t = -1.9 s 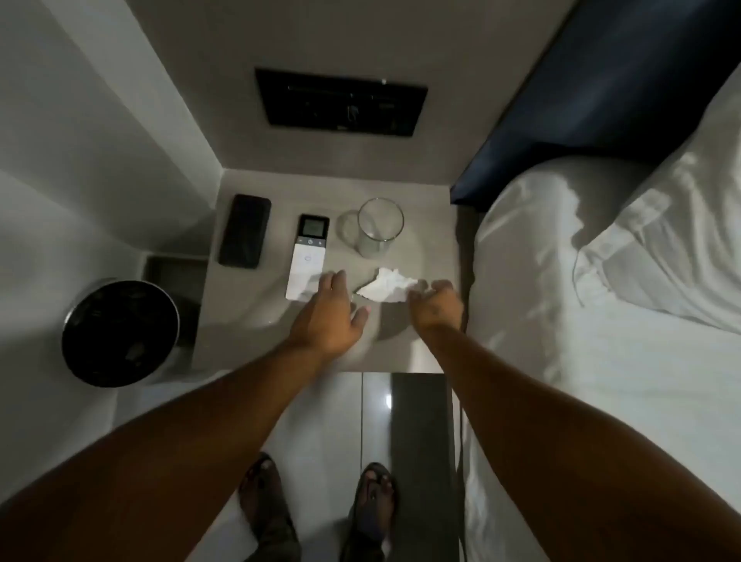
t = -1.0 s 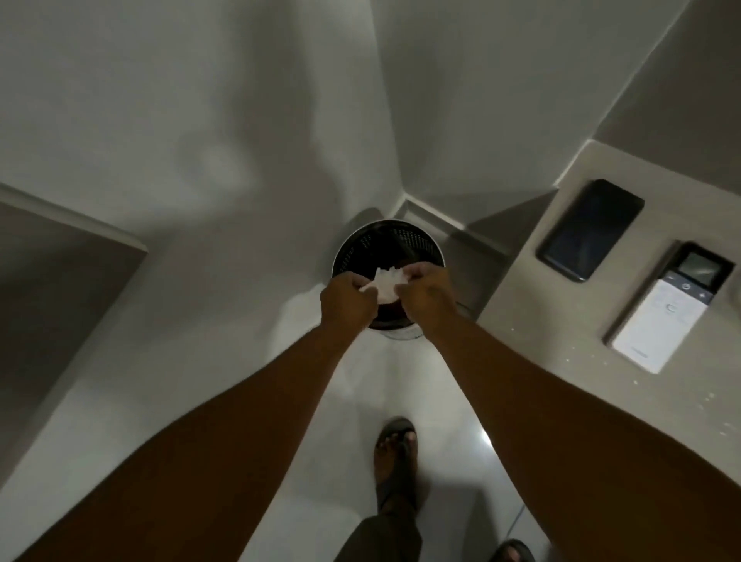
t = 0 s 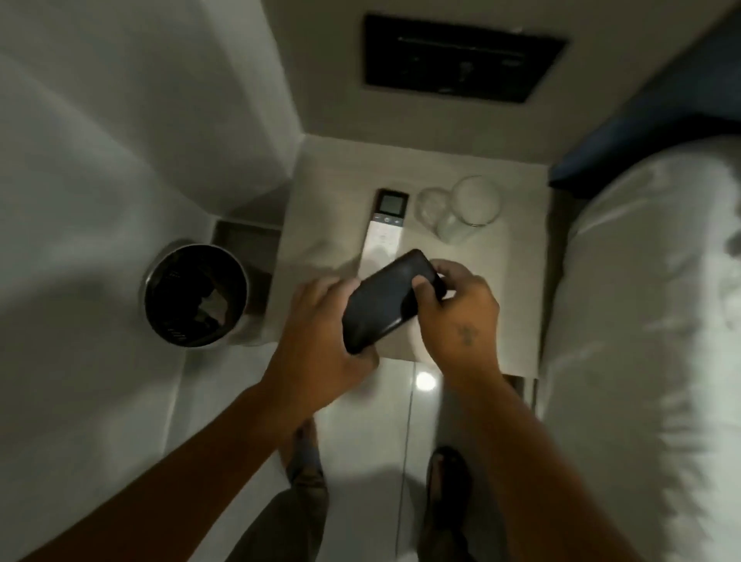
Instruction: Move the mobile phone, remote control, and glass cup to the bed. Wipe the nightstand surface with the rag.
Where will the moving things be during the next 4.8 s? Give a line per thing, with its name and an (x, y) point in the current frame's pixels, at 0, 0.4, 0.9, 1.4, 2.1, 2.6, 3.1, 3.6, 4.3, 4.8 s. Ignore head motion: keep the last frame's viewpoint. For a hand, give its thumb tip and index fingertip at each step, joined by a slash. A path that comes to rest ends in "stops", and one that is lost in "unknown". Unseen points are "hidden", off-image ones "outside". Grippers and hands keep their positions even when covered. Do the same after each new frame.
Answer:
black mobile phone: (390, 300) outside outside stops
white remote control with black display: (384, 232) (384, 232) (384, 232) (382, 241) outside outside stops
clear glass cup: (469, 209) (469, 209) (469, 209) (469, 209) (469, 209) (469, 209) (488, 219) outside outside outside
left hand: (390, 359)/(375, 284) outside (408, 302)/(371, 261) (399, 289)/(372, 268) outside (456, 264)/(460, 214) (475, 251)/(506, 201) outside outside unknown
right hand: (441, 281)/(446, 267) outside (484, 291)/(479, 285) (389, 264)/(393, 262) outside (508, 298)/(527, 280) (453, 236)/(479, 226) outside outside unknown

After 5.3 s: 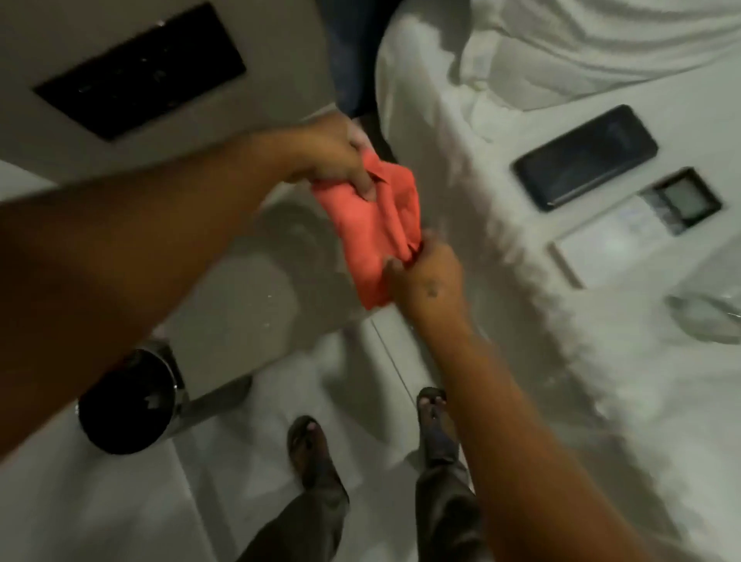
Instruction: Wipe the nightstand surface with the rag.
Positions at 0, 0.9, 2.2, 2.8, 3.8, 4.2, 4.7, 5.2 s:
coral red rag: (374, 222) (268, 165) (270, 166) (244, 200) (161, 219) (182, 269) (201, 329) (231, 335)
left hand: (369, 190)/(372, 169) (190, 286)/(168, 259) (194, 285)/(173, 255) (192, 286)/(171, 256) (189, 234)/(170, 217) (209, 281)/(200, 257) (219, 318)/(207, 291) (268, 351)/(255, 319)
right hand: (387, 261)/(399, 245) (259, 184)/(259, 154) (255, 173)/(261, 144) (240, 210)/(241, 182) (282, 222)/(281, 195) stops

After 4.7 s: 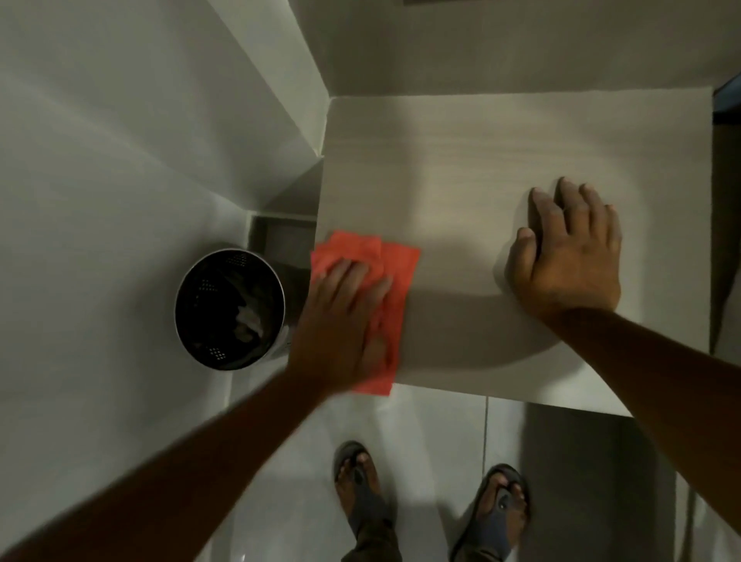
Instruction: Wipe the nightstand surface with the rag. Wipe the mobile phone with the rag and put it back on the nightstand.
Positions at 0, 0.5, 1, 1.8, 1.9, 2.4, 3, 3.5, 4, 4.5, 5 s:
black mobile phone: hidden hidden hidden outside outside outside (411, 283) (425, 323) (438, 360) (365, 221) (364, 209)
coral red rag: (365, 308) (400, 342) (485, 228) (577, 343) (577, 343) (577, 343) (501, 300) (434, 303) (448, 285) (506, 283) (511, 279)
left hand: (385, 302)/(384, 257) (427, 384)/(426, 330) (496, 245)/(495, 195) outside outside outside (373, 279)/(434, 278) (419, 302)/(459, 294) (430, 302)/(467, 293) (328, 227)/(370, 231) (387, 248)/(333, 234)
right hand: (529, 230)/(547, 190) (532, 232)/(551, 191) (535, 235)/(549, 193) outside outside outside (461, 302)/(478, 253) (415, 259)/(418, 218) (433, 237)/(437, 199) (479, 276)/(502, 243) (486, 273)/(504, 244)

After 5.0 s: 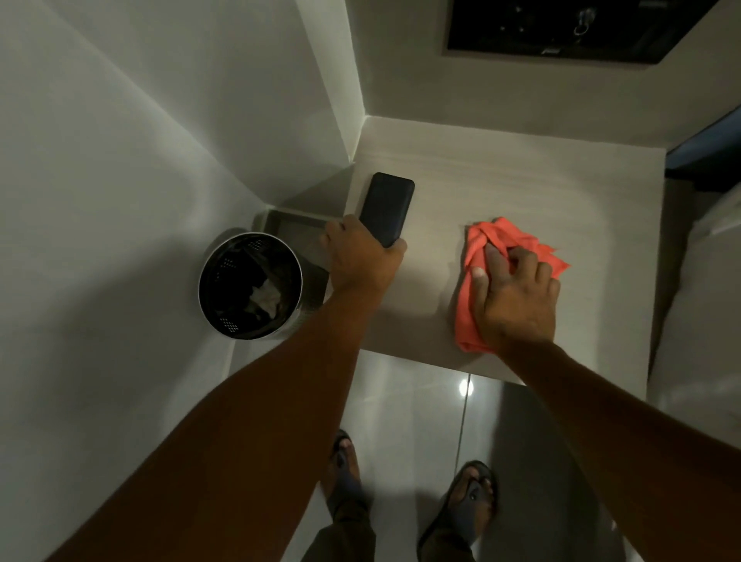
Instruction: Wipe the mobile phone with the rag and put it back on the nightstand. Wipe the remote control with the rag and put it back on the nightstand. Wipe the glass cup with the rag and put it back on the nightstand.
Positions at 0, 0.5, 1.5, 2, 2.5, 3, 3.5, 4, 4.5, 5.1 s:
white remote control with black display: outside outside outside (427, 324) (453, 259) (454, 243) (455, 227) (459, 245) stops
coral red rag: (500, 278) (506, 293) (506, 293) (490, 268) (452, 348) (466, 311) (537, 314) (546, 318) stops
left hand: (401, 243)/(356, 226) (468, 264)/(421, 208) outside (406, 317)/(443, 314) (439, 326)/(477, 332) (449, 310)/(489, 318) (473, 265)/(446, 259) (500, 279)/(447, 260) outside outside
right hand: (481, 270)/(496, 250) (553, 275)/(565, 241) outside (469, 285)/(499, 253) (449, 337)/(451, 294) (468, 263)/(466, 238) (527, 289)/(543, 265) (556, 295)/(570, 265) outside outside

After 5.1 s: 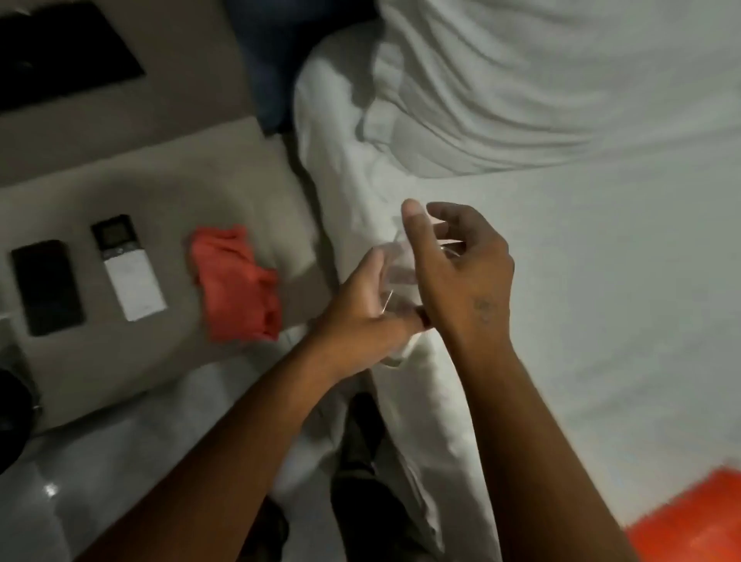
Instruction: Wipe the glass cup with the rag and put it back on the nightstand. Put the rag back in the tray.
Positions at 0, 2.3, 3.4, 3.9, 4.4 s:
clear glass cup: (408, 290) (142, 207) (292, 249) hidden hidden
coral red rag: (236, 285) (293, 296) (595, 347) (667, 558) (648, 497)
left hand: (437, 316)/(423, 258) (208, 219)/(167, 196) (663, 337)/(642, 297) outside outside
right hand: (417, 203)/(421, 209) (306, 297)/(284, 295) (600, 416)/(595, 353) outside (647, 521)/(653, 528)

